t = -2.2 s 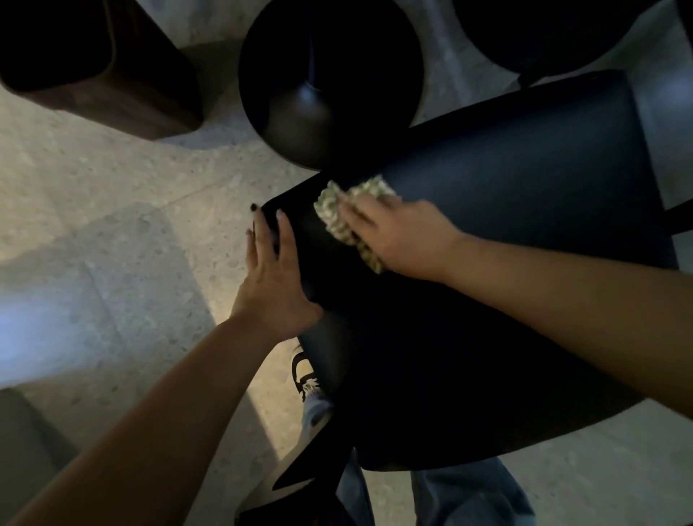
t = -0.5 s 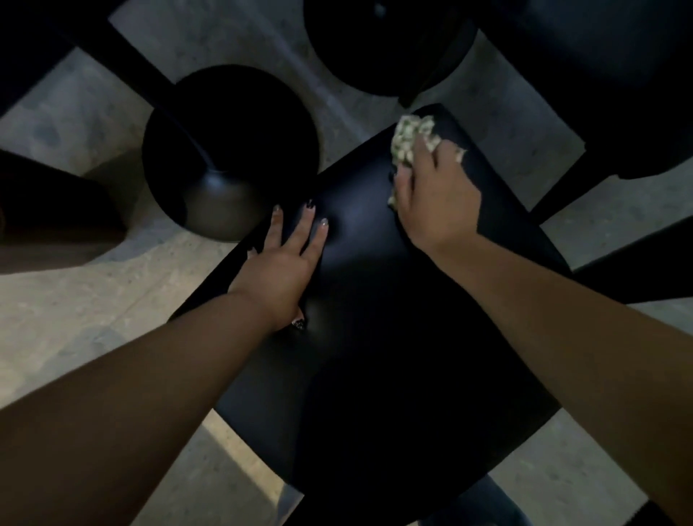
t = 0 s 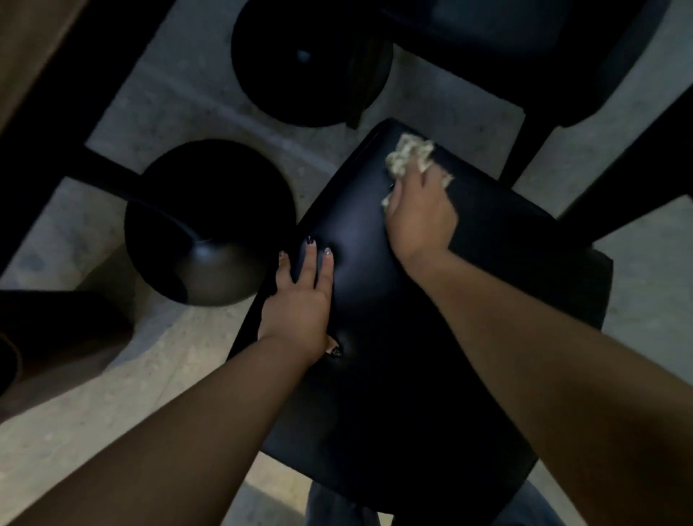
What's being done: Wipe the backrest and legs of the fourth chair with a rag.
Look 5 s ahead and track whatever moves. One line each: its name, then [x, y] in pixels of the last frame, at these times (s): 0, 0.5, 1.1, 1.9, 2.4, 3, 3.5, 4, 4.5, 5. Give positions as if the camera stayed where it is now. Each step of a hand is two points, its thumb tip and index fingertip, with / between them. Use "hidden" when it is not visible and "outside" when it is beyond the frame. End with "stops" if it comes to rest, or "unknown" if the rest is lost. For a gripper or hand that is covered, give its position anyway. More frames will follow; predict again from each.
green checkered rag: [412, 163] [542, 234] [543, 231] [581, 346] [410, 240] [425, 251] [554, 374] [363, 290] [510, 501] [372, 318]
left hand: [337, 340]/[326, 247] [339, 344]/[330, 247] [342, 342]/[329, 246] [341, 342]/[331, 248] [339, 341]/[331, 249] [337, 337]/[332, 249] [293, 344]/[335, 250] [287, 341]/[329, 250] [287, 337]/[329, 249] [286, 334]/[326, 248]
right hand: [399, 182]/[416, 158] [533, 253]/[559, 235] [508, 237]/[547, 238] [546, 342]/[580, 358] [406, 273]/[417, 249] [396, 271]/[422, 260] [524, 386]/[558, 390] [355, 328]/[372, 300] [492, 489]/[502, 506] [333, 336]/[385, 319]

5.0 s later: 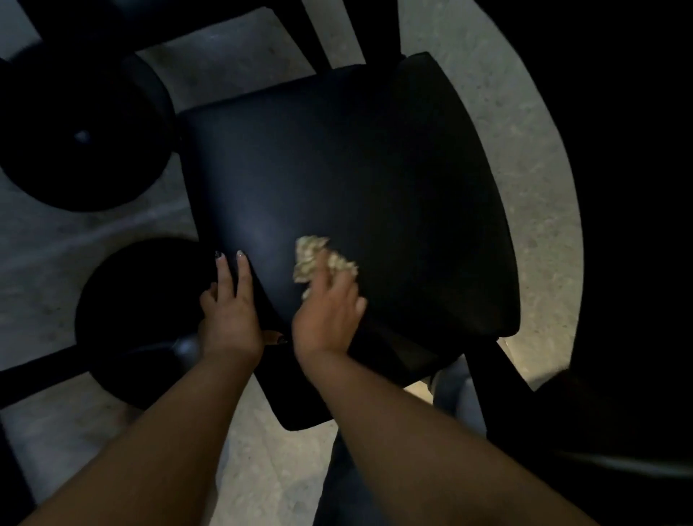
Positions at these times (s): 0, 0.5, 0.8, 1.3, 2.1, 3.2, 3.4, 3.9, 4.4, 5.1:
green checkered rag: [318, 260] [300, 220] [300, 388] [321, 221] [355, 246] [493, 318] [495, 296] [384, 170] [332, 113] [268, 126]
left hand: [277, 332]/[236, 251] [280, 339]/[237, 332] [317, 413]/[263, 408] [360, 395]/[275, 421] [373, 359]/[282, 419] [371, 359]/[281, 417] [370, 360]/[281, 418] [371, 359]/[277, 418] [351, 347]/[247, 366] [322, 358]/[241, 356]
right hand: [308, 299]/[327, 252] [318, 252]/[301, 215] [334, 388]/[295, 386] [351, 226]/[330, 201] [387, 251]/[372, 236] [511, 310]/[486, 317] [496, 291]/[471, 294] [404, 188]/[394, 159] [345, 115]/[333, 88] [283, 133]/[271, 113]

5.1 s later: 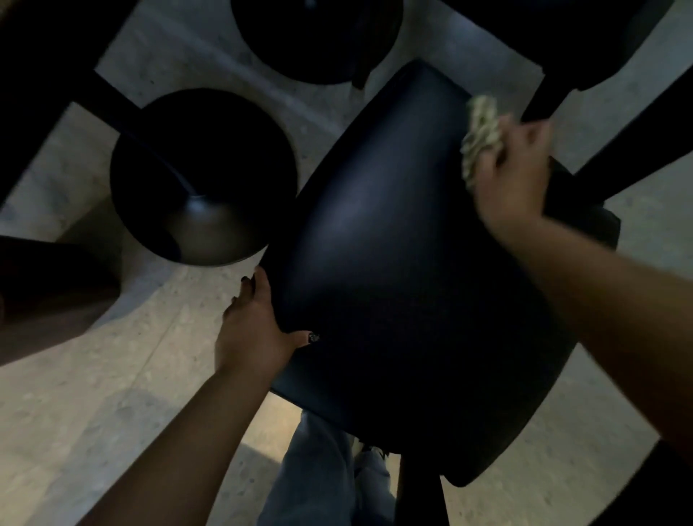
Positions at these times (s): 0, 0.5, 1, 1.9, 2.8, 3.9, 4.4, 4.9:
green checkered rag: [481, 137] [322, 176] [244, 348] hidden hidden hidden hidden hidden
left hand: [314, 334]/[259, 262] [300, 329]/[248, 272] [222, 394]/[191, 368] unknown
right hand: [487, 153]/[493, 132] [328, 189]/[331, 166] [259, 352]/[247, 336] unknown

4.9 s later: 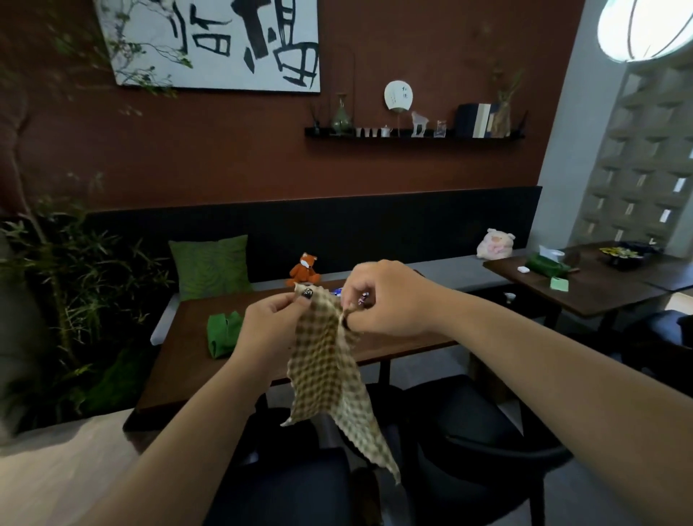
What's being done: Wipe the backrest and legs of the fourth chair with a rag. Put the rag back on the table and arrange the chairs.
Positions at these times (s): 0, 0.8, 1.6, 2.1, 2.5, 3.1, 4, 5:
green checkered rag: [330, 369] [342, 372] [339, 403] [352, 363] [351, 354] [307, 379] [301, 361] [301, 361]
left hand: [308, 295]/[317, 299] [314, 296]/[336, 299] [303, 370]/[316, 370] [310, 348]/[330, 344] [347, 332]/[335, 324] [281, 367]/[286, 367] [261, 371]/[261, 368] outside
right hand: [345, 319]/[347, 319] [313, 285]/[318, 280] [334, 339]/[329, 350] [384, 327]/[358, 347] [373, 346]/[371, 329] [319, 360]/[317, 367] [322, 364]/[318, 361] outside

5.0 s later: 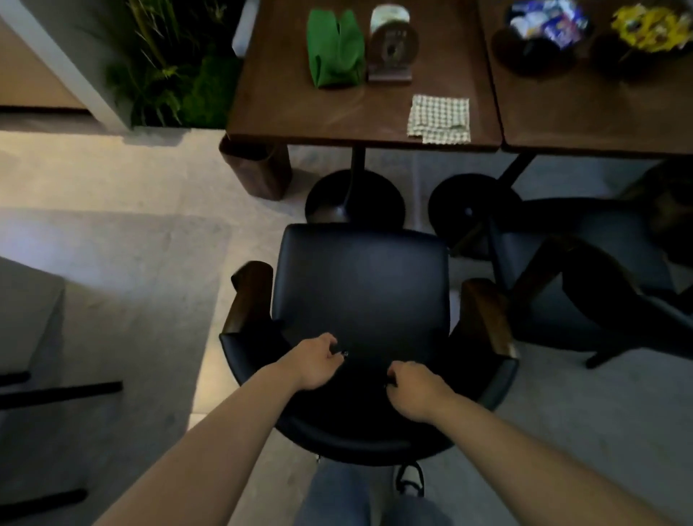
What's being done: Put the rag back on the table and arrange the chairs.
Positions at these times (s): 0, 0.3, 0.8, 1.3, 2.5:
black padded chair with wooden armrests: [365, 325] [365, 325] [365, 325] [365, 315] [367, 270]
left hand: [341, 352]/[335, 341] [393, 340]/[391, 346] [426, 350]/[411, 367] [439, 352]/[418, 380] [432, 297]/[407, 314]
right hand: [387, 383]/[389, 379] [457, 371]/[481, 331] [462, 375]/[470, 359] [465, 373]/[469, 351] [465, 301]/[475, 285]

